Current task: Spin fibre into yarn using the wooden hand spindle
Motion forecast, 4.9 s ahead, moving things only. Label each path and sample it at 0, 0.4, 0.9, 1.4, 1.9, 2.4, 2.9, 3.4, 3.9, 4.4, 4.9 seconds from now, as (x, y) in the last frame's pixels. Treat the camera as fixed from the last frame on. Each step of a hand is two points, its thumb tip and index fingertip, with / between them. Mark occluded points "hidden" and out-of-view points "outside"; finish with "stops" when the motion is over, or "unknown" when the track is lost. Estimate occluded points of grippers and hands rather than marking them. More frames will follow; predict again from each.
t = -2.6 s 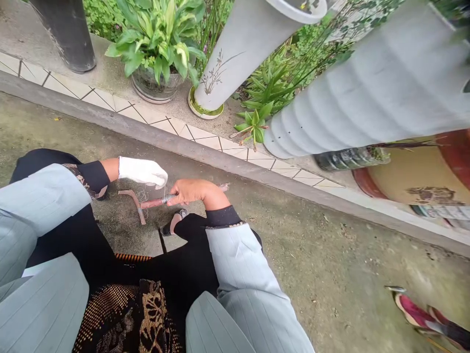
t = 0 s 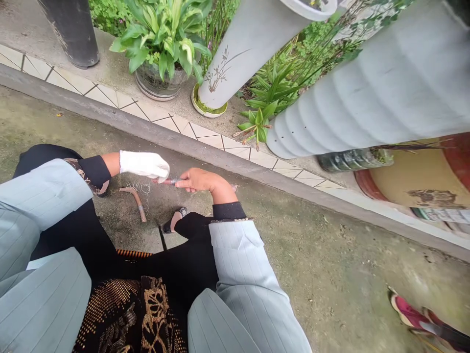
straight wooden spindle stick with grey winding: (189, 184) (185, 167) (192, 155) (199, 163) (197, 175) (210, 163) (215, 147) (204, 145) (187, 185) (216, 140) (258, 141)
thin curly grey strand of fibre: (144, 188) (144, 186) (145, 180) (164, 174) (157, 181) (159, 175) (165, 174) (160, 175) (164, 177) (161, 169) (159, 165)
left hand: (168, 179)/(161, 181) (168, 169)/(164, 177) (171, 164)/(167, 174) (183, 163)/(175, 168) (170, 174)/(164, 180) (180, 155)/(179, 169) (166, 150)/(182, 139) (180, 151)/(179, 157) (172, 174)/(165, 177) (180, 153)/(171, 165) (174, 143)/(176, 148)
right hand: (173, 186)/(186, 189) (179, 163)/(174, 170) (178, 152)/(187, 158) (188, 165)/(188, 171) (178, 174)/(186, 176) (216, 162)/(195, 168) (218, 140)/(203, 146) (203, 130)/(195, 141) (177, 194)/(186, 193) (219, 120)/(209, 135) (279, 121)/(260, 129)

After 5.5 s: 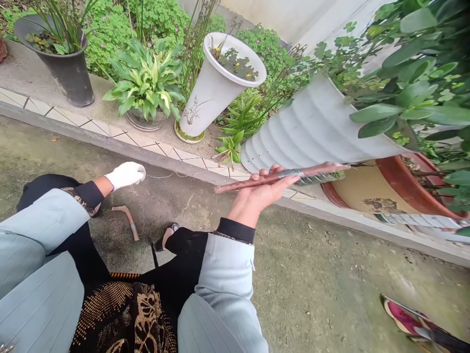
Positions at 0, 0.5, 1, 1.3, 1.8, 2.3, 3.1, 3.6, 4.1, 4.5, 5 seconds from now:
straight wooden spindle stick with grey winding: (279, 176) (224, 164) (181, 172) (188, 177) (179, 205) (190, 174) (196, 170) (187, 178) (177, 179) stops
thin curly grey strand of fibre: (144, 186) (148, 179) (154, 186) (153, 186) (153, 195) (156, 191) (157, 190) (154, 180) (151, 186) (150, 187) (149, 193)
left hand: (140, 177)/(141, 181) (143, 167)/(149, 162) (163, 179)/(166, 185) (159, 183)/(158, 187) (157, 192)/(155, 194) (161, 190)/(162, 194) (162, 188)/(166, 187) (157, 173)/(157, 173) (157, 172)/(159, 172) (157, 170)/(161, 173) (162, 181)/(160, 180)
right hand: (298, 175)/(274, 169) (228, 157)/(218, 160) (182, 159)/(175, 165) (186, 160)/(179, 170) (170, 210)/(170, 209) (180, 167)/(185, 175) (185, 165)/(189, 167) (173, 170)/(178, 176) (165, 176)/(165, 175) stops

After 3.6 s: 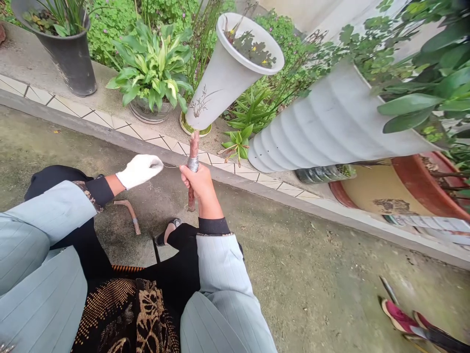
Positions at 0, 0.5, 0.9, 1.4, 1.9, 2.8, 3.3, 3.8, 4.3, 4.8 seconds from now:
straight wooden spindle stick with grey winding: (192, 173) (181, 174) (182, 172) (181, 174) (178, 175) (202, 169) (210, 170) (192, 201) (196, 175) (189, 171)
thin curly grey strand of fibre: (158, 175) (154, 181) (154, 181) (153, 187) (153, 183) (151, 184) (151, 185) (153, 188) stops
left hand: (161, 167)/(161, 168) (162, 166)/(163, 166) (162, 163)/(165, 167) (166, 175)/(164, 175) (162, 167)/(162, 167) (157, 167)/(157, 168) (158, 175)/(159, 176) (157, 177)/(159, 178) (163, 178)/(165, 178) (167, 179)/(168, 180)
right hand: (179, 165)/(183, 170) (169, 170)/(170, 170) (169, 169)/(170, 169) (168, 171)/(169, 171) (166, 171)/(169, 174) (191, 156)/(195, 162) (210, 154)/(206, 162) (180, 208)/(183, 208) (189, 174)/(184, 170) (183, 168)/(180, 163)

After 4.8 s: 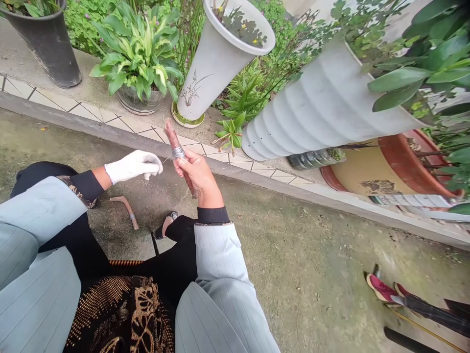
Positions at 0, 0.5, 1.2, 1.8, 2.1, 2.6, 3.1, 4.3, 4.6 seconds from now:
straight wooden spindle stick with grey winding: (182, 162) (173, 165) (183, 186) (174, 193) (173, 189) (185, 168) (186, 160) (178, 165) (176, 166)
thin curly grey strand of fibre: (149, 180) (147, 181) (149, 190) (154, 187) (153, 194) (151, 191) (151, 190) (150, 184) (150, 184)
left hand: (160, 171)/(161, 172) (155, 167)/(156, 169) (156, 180)/(153, 180) (156, 184)/(155, 186) (159, 183)/(157, 184) (159, 169)/(165, 172) (162, 179)/(166, 180) (156, 173)/(153, 174) (157, 170)/(152, 174)
right hand: (175, 159)/(172, 154) (165, 164)/(163, 154) (168, 187)/(170, 186) (168, 201)/(163, 202) (164, 195)/(165, 195) (181, 167)/(179, 170) (173, 156)/(177, 155) (166, 162)/(168, 162) (164, 164)/(166, 164)

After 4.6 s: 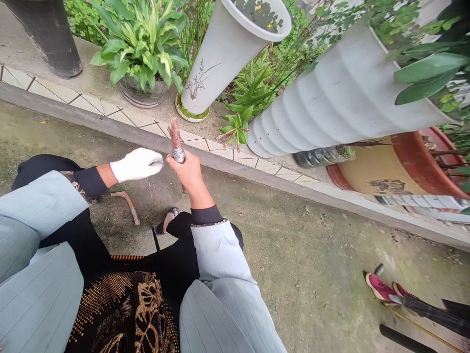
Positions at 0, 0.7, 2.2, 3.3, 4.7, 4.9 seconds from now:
straight wooden spindle stick with grey winding: (180, 161) (176, 164) (181, 162) (182, 162) (177, 186) (176, 187)
left hand: (159, 165)/(154, 169) (158, 160)/(156, 163) (162, 170)/(163, 174) (155, 162)/(156, 163) (157, 172)/(156, 174) (157, 173)/(157, 176)
right hand: (167, 158)/(169, 159) (163, 161)/(166, 164) (166, 162)/(170, 165) (169, 157)/(173, 162) (168, 190)/(166, 192) (167, 190)/(163, 192)

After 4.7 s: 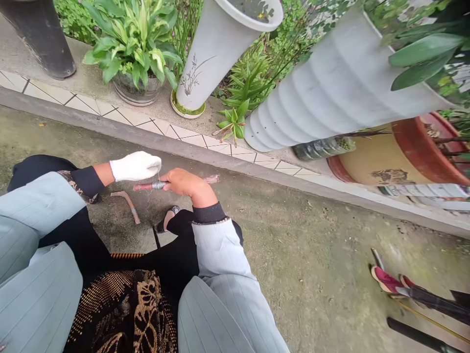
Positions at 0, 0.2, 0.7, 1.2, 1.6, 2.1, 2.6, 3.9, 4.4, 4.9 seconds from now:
straight wooden spindle stick with grey winding: (174, 183) (173, 184) (169, 178) (175, 174) (186, 160) (181, 174) (185, 153) (187, 179) (181, 162) (187, 177)
thin curly grey strand of fibre: (152, 182) (151, 182) (148, 186) (146, 184) (140, 194) (134, 196) (135, 196) (142, 192) (141, 183) (134, 189)
left hand: (154, 170)/(153, 172) (153, 171)/(154, 174) (156, 168)/(155, 170) (159, 167)/(158, 167) (160, 171)/(159, 176) (157, 170)/(155, 173) (161, 172)/(160, 177) (157, 177)/(153, 182) (158, 167)/(157, 171) (158, 178)/(154, 183)
right hand: (166, 188)/(164, 190) (165, 188)/(161, 190) (161, 182)/(154, 174) (164, 177)/(163, 172) (176, 162)/(178, 160) (173, 179)/(173, 182) (180, 153)/(177, 151) (178, 179)/(179, 180) (172, 163)/(176, 168) (176, 177)/(178, 179)

